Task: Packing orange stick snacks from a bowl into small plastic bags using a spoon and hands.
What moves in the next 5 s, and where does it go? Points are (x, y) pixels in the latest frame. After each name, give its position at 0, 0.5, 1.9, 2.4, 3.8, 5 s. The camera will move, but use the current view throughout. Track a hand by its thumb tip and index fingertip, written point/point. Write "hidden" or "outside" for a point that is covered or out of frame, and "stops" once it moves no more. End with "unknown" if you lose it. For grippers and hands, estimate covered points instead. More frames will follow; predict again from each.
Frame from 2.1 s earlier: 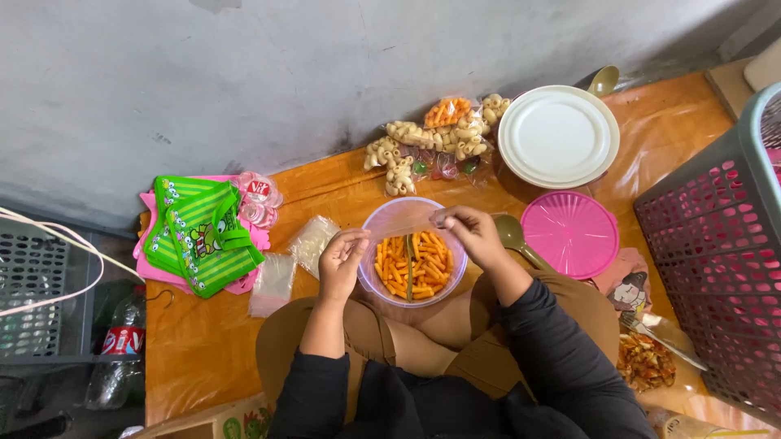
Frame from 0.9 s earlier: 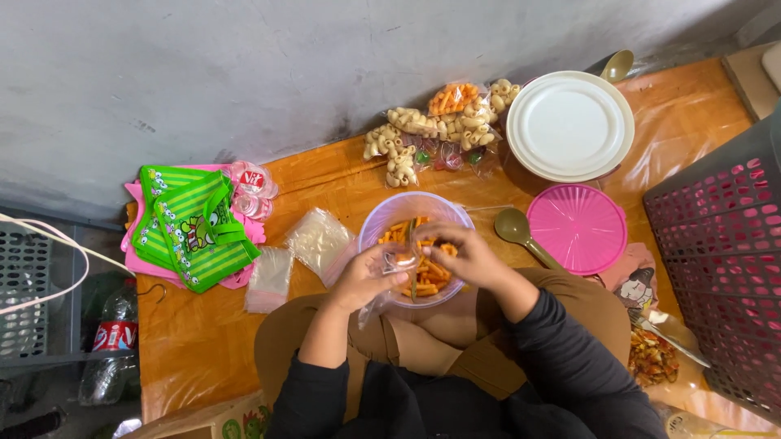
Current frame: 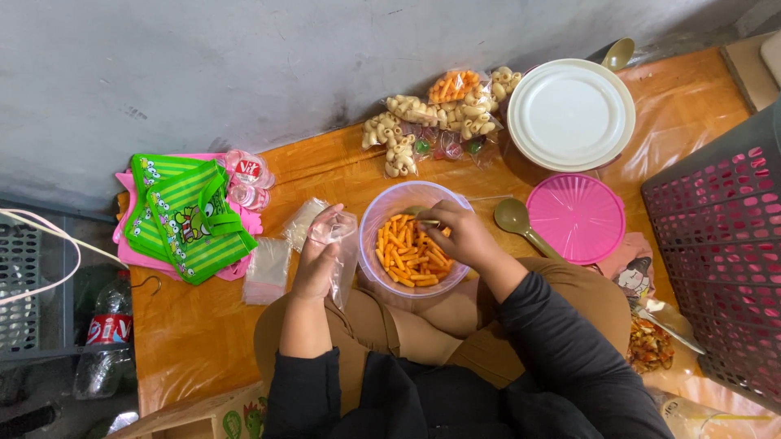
small clear plastic bag: (338, 254) (358, 246) (387, 232) (396, 249) (366, 255) (329, 222)
olive green plastic spoon: (427, 221) (423, 223) (426, 234) (426, 234) (429, 223) (448, 201)
left hand: (341, 244)/(340, 200) (391, 259)/(369, 213) (341, 223)/(344, 217) (412, 289)/(385, 210) (393, 247)/(376, 227) (351, 222)/(318, 200)
right hand: (425, 231)/(416, 218) (422, 252)/(419, 225) (434, 222)/(432, 219) (405, 259)/(402, 253) (424, 233)/(420, 229) (499, 167)/(487, 182)

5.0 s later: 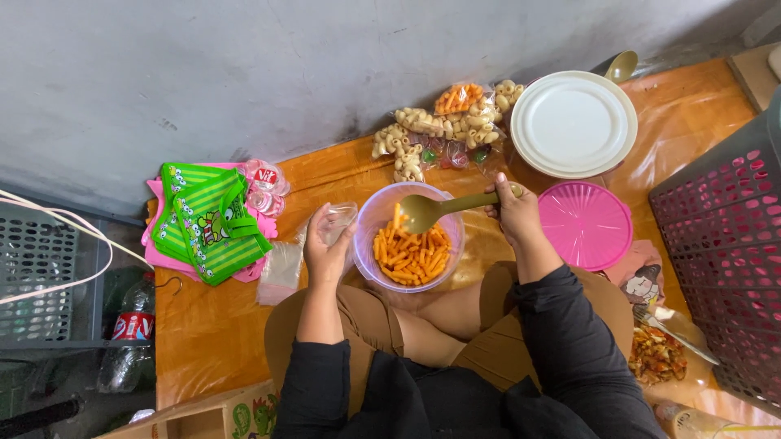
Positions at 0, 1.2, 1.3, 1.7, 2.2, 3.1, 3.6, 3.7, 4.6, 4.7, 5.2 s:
small clear plastic bag: (336, 226) (339, 230) (339, 231) (350, 235) (350, 232) (339, 225) stops
olive green plastic spoon: (449, 206) (423, 236) (424, 236) (432, 215) (403, 200) (415, 233) (427, 219) (432, 202) (394, 247) (396, 245) (410, 237)
left hand: (356, 226)/(326, 204) (364, 235)/(338, 210) (364, 237)/(338, 211) (368, 245)/(346, 213) (371, 242)/(350, 210) (361, 227)/(335, 205) (365, 240)/(336, 209) (365, 244)/(340, 210) (365, 238)/(338, 211) stops
right hand: (501, 176)/(490, 190) (454, 207)/(451, 217) (457, 207)/(454, 219) (486, 190)/(474, 204) (456, 214)/(448, 221) (457, 204)/(451, 217) (486, 191)/(473, 205) (498, 190)/(485, 203) (406, 245)/(406, 245) (411, 243)/(411, 243) (440, 216)/(436, 223)

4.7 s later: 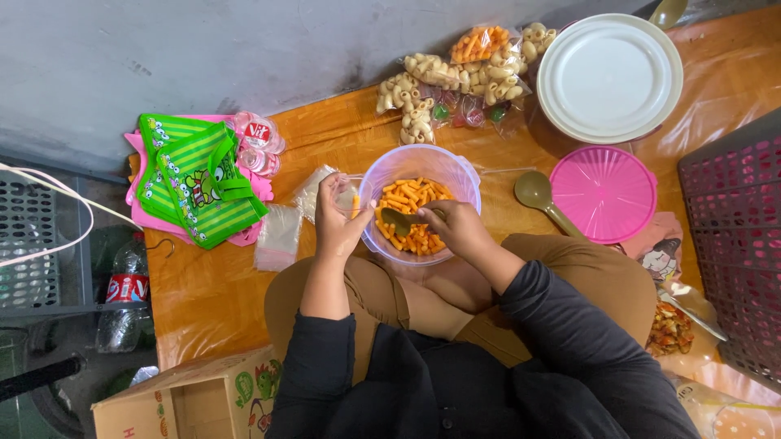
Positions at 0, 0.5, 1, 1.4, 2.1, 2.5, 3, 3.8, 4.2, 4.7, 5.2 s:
olive green plastic spoon: (410, 219) (424, 208) (431, 212) (419, 207) (421, 204) (424, 204) (446, 181) (429, 219) (421, 222) (427, 217) (418, 221)
right hand: (424, 213)/(423, 213) (456, 183)/(450, 190) (487, 168)/(467, 188) (463, 187)/(454, 196) (467, 183)/(457, 193) (468, 182)/(457, 192) (514, 155)/(490, 170) (443, 213)/(441, 211) (429, 210)/(427, 216) (451, 196)/(447, 201) (427, 214)/(429, 215)

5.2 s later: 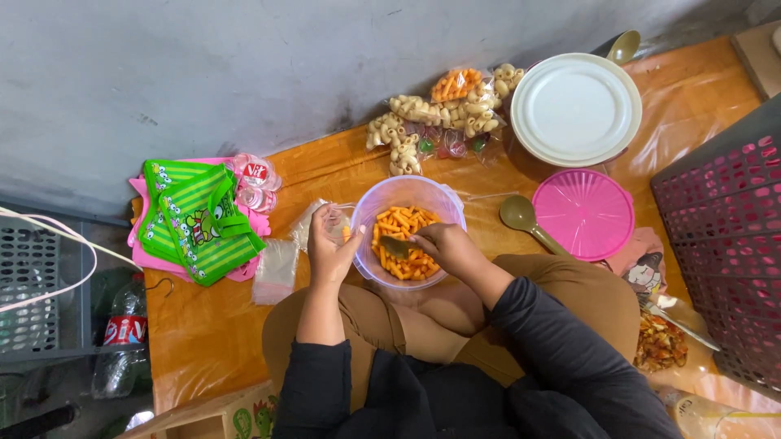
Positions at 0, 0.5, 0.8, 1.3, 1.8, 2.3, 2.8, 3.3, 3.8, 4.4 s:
small clear plastic bag: (339, 224) (340, 226) (341, 227) (342, 227) (340, 228) (339, 229) (356, 232) (355, 232) (336, 224) (335, 224)
olive green plastic spoon: (406, 246) (403, 238) (402, 230) (413, 226) (408, 239) (433, 221) (454, 203) (404, 228) (430, 243) (420, 232)
left hand: (364, 230)/(334, 206) (363, 231)/(333, 207) (364, 233)/(337, 209) (366, 232)/(336, 208) (364, 232)/(335, 210) (363, 237)/(338, 211) (373, 246)/(351, 213) (375, 249)/(350, 215) (358, 227)/(331, 207) (357, 227)/(327, 206)
right hand: (414, 239)/(416, 240) (416, 238)/(415, 237) (412, 239)/(410, 234) (428, 235)/(426, 226) (424, 230)/(424, 226) (472, 191)/(470, 201) (508, 177)/(501, 190) (434, 242)/(434, 245) (441, 234)/(438, 231) (451, 209)/(451, 213)

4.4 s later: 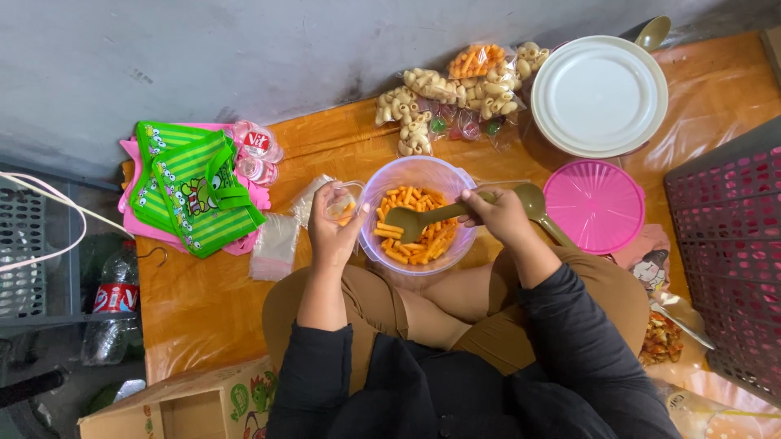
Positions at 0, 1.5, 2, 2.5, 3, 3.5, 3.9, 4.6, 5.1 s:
small clear plastic bag: (345, 204) (346, 202) (334, 206) (333, 205) (337, 206) (319, 213) (316, 210) (331, 206) (352, 208)
olive green plastic spoon: (432, 216) (422, 229) (438, 230) (438, 239) (442, 228) (434, 230) (429, 224) (432, 216) (416, 208)
left hand: (368, 208)/(339, 184) (359, 205)/(341, 185) (363, 207)/(312, 185) (362, 212)/(307, 190) (360, 207)/(317, 187) (335, 205)/(302, 191) (323, 196)/(292, 191) (352, 208)/(316, 184) (376, 219)/(342, 188)
right hand: (466, 193)/(465, 198) (429, 223)/(432, 224) (461, 211)/(461, 214) (445, 234)/(447, 232) (473, 201)/(471, 208) (455, 213)/(454, 214) (439, 230)/(438, 223) (471, 196)/(470, 200) (447, 231)/(441, 227)

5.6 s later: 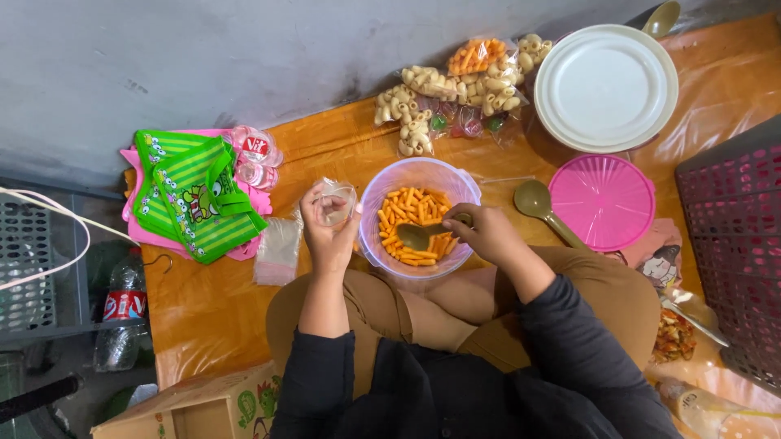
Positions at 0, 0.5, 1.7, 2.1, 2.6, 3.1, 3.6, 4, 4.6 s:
small clear plastic bag: (333, 204) (335, 204) (351, 210) (346, 209) (342, 209) stops
olive green plastic spoon: (432, 229) (442, 235) (442, 205) (448, 202) (411, 242) (428, 221) (431, 199) (435, 210) (452, 215)
left hand: (363, 206)/(324, 185) (364, 208)/(328, 186) (374, 224)/(345, 190) (366, 220)/(337, 193) (366, 213)/(336, 192) stops
right hand: (451, 223)/(448, 221) (460, 225)/(455, 220) (497, 195)/(490, 206) (466, 204)/(470, 208) (419, 240)/(420, 236) (442, 214)/(441, 213) (434, 217)/(433, 210) (438, 212)/(443, 216) (471, 204)/(469, 205)

